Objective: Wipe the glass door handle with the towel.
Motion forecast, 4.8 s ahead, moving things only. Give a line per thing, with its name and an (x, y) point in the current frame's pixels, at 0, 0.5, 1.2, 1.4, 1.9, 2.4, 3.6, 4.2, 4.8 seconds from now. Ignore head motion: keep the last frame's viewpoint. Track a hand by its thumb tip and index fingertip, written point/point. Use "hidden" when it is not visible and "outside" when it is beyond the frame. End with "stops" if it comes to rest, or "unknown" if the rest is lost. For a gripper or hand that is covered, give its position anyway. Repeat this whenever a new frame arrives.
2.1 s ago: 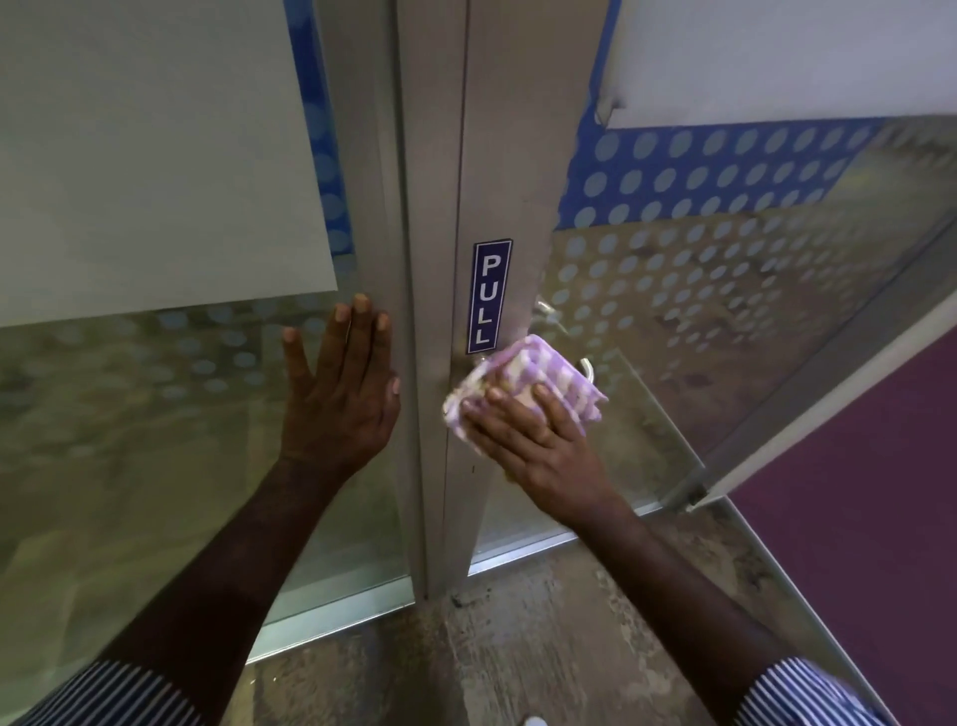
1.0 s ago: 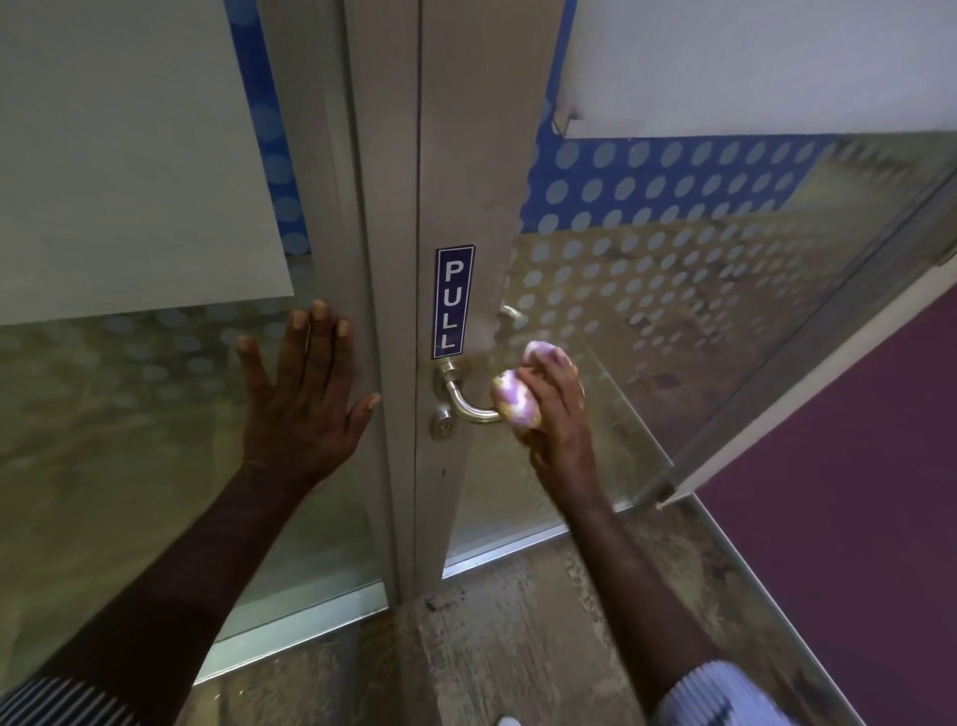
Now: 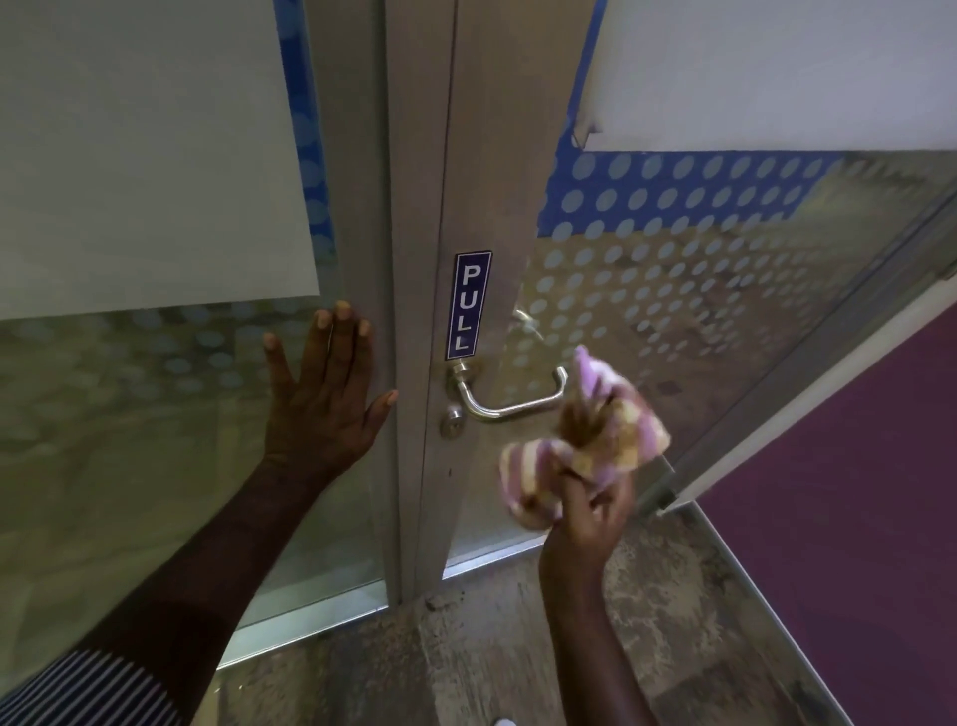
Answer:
pink and white patterned towel: (586, 440) (484, 390) (512, 404) (557, 393) (555, 399) (530, 407) (518, 432) (471, 497) (538, 367)
left hand: (393, 379)/(357, 316) (393, 381)/(358, 315) (393, 379)/(356, 312) (393, 379)/(354, 311) (394, 381)/(354, 312) (393, 383)/(356, 314) (403, 394)/(358, 316) (391, 412)/(358, 325) (615, 432)/(553, 295)
right hand: (548, 458)/(572, 433) (447, 424)/(472, 374) (486, 442)/(480, 394) (562, 441)/(527, 380) (554, 448)/(533, 370) (531, 450)/(482, 393) (493, 449)/(521, 411) (464, 526)/(471, 464) (476, 445)/(532, 356)

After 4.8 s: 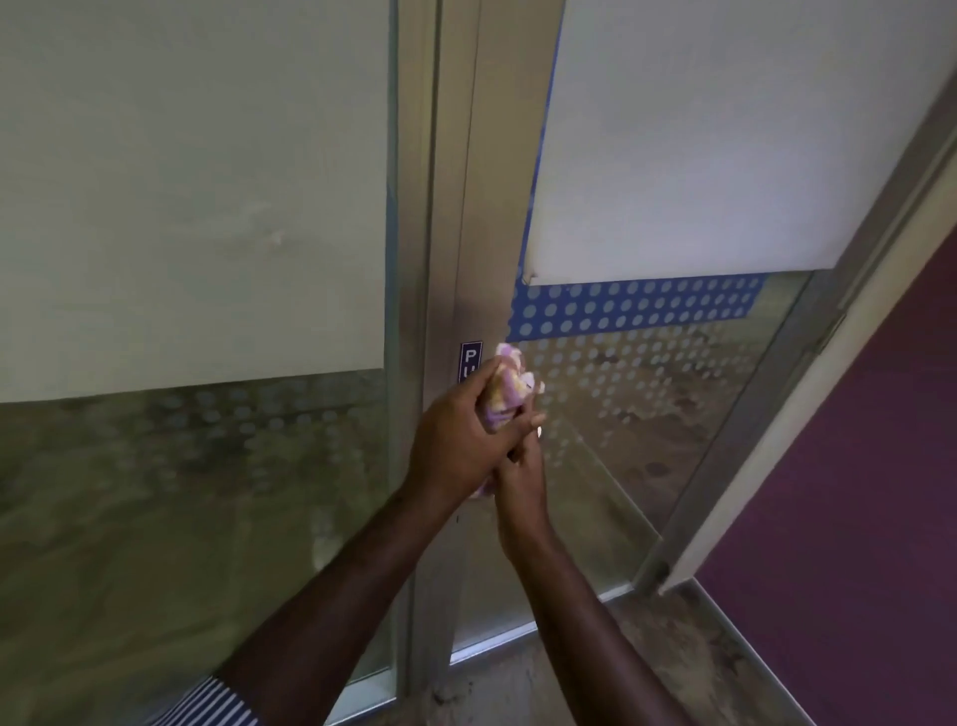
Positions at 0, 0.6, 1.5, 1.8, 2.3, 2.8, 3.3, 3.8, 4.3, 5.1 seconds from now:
pink and white patterned towel: (505, 392) (517, 363) (518, 337) (552, 252) (485, 277) (498, 270) (515, 280) (512, 287) (508, 261) (453, 272)
left hand: (539, 412)/(509, 355) (495, 280)/(519, 286) (486, 247)/(513, 254) (430, 231)/(453, 289) (457, 255)/(473, 260) (472, 251)/(481, 247) (444, 233)/(489, 222) (491, 283)/(472, 216) (489, 277)/(486, 184) (432, 202)/(379, 153)
right hand: (476, 435)/(505, 395) (560, 315)/(571, 285) (558, 309)/(529, 298) (570, 248)/(569, 227) (573, 272)/(559, 250) (518, 279)/(515, 264) (538, 260)/(528, 261) (571, 261)/(547, 229) (527, 292)/(528, 244) (482, 279)/(499, 255)

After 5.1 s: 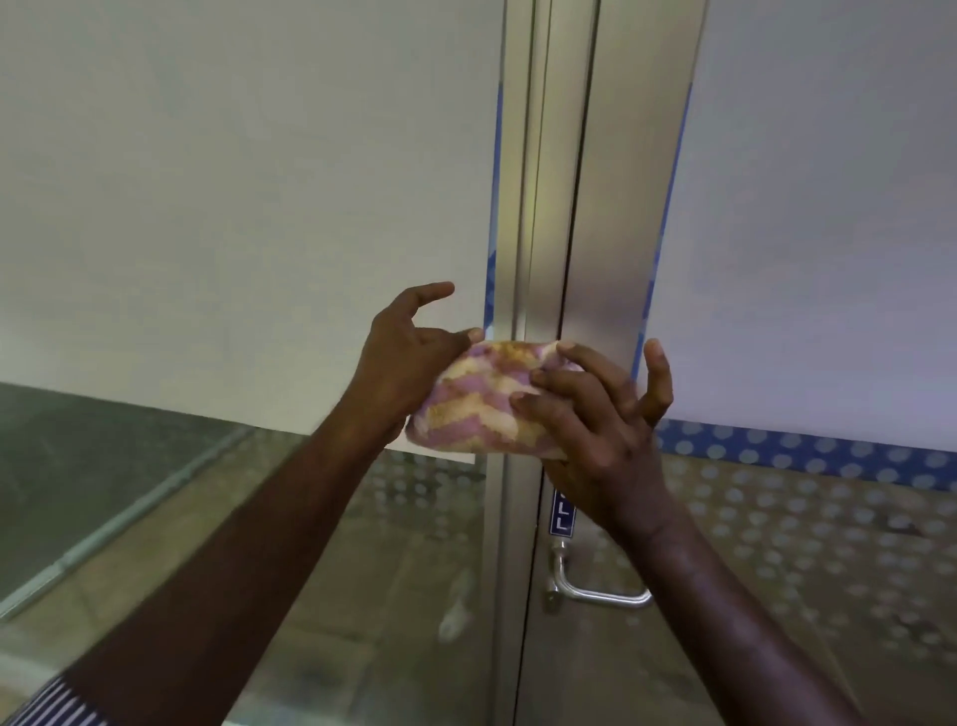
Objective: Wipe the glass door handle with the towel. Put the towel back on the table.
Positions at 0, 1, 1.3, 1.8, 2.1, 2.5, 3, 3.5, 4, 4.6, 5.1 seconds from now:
pink and white patterned towel: (490, 397) (110, 354) outside outside hidden hidden hidden hidden hidden hidden hidden
left hand: (481, 331)/(453, 288) (34, 298)/(6, 205) outside outside unknown
right hand: (523, 407)/(527, 389) (107, 372)/(113, 287) outside outside outside unknown

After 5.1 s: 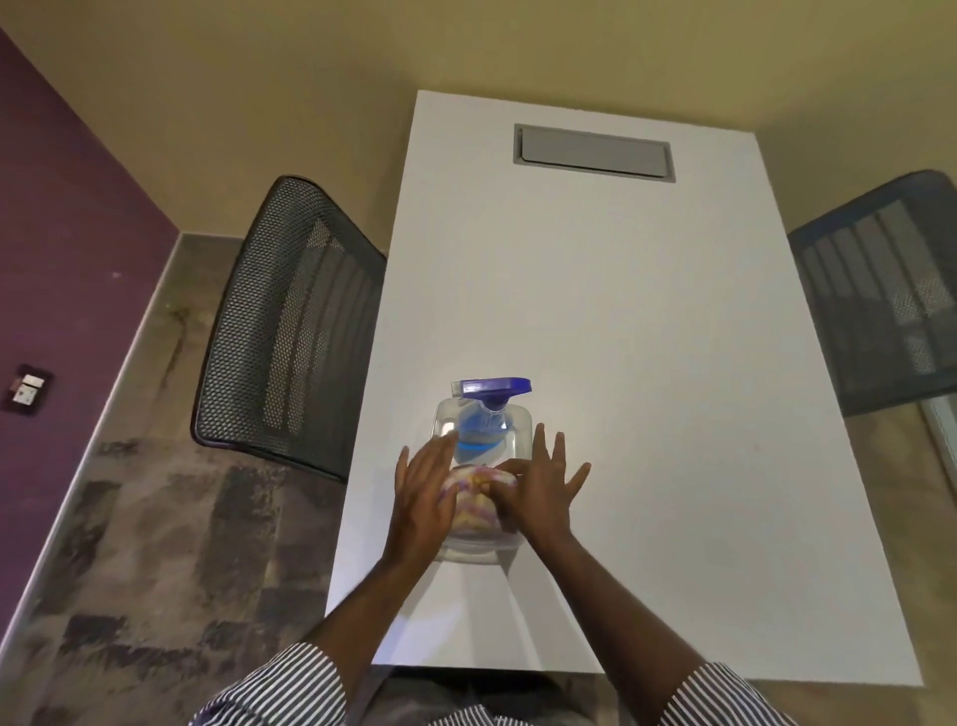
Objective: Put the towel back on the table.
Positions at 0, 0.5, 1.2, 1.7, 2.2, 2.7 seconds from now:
left hand: (463, 477)/(452, 436) (449, 483)/(405, 441) (453, 478)/(405, 449) (449, 481)/(405, 453) (452, 482)/(412, 442) (474, 486)/(440, 427)
right hand: (482, 473)/(495, 472) (482, 486)/(502, 465) (501, 508)/(511, 502) (495, 516)/(515, 485) (493, 496)/(506, 471) (501, 487)/(532, 438)

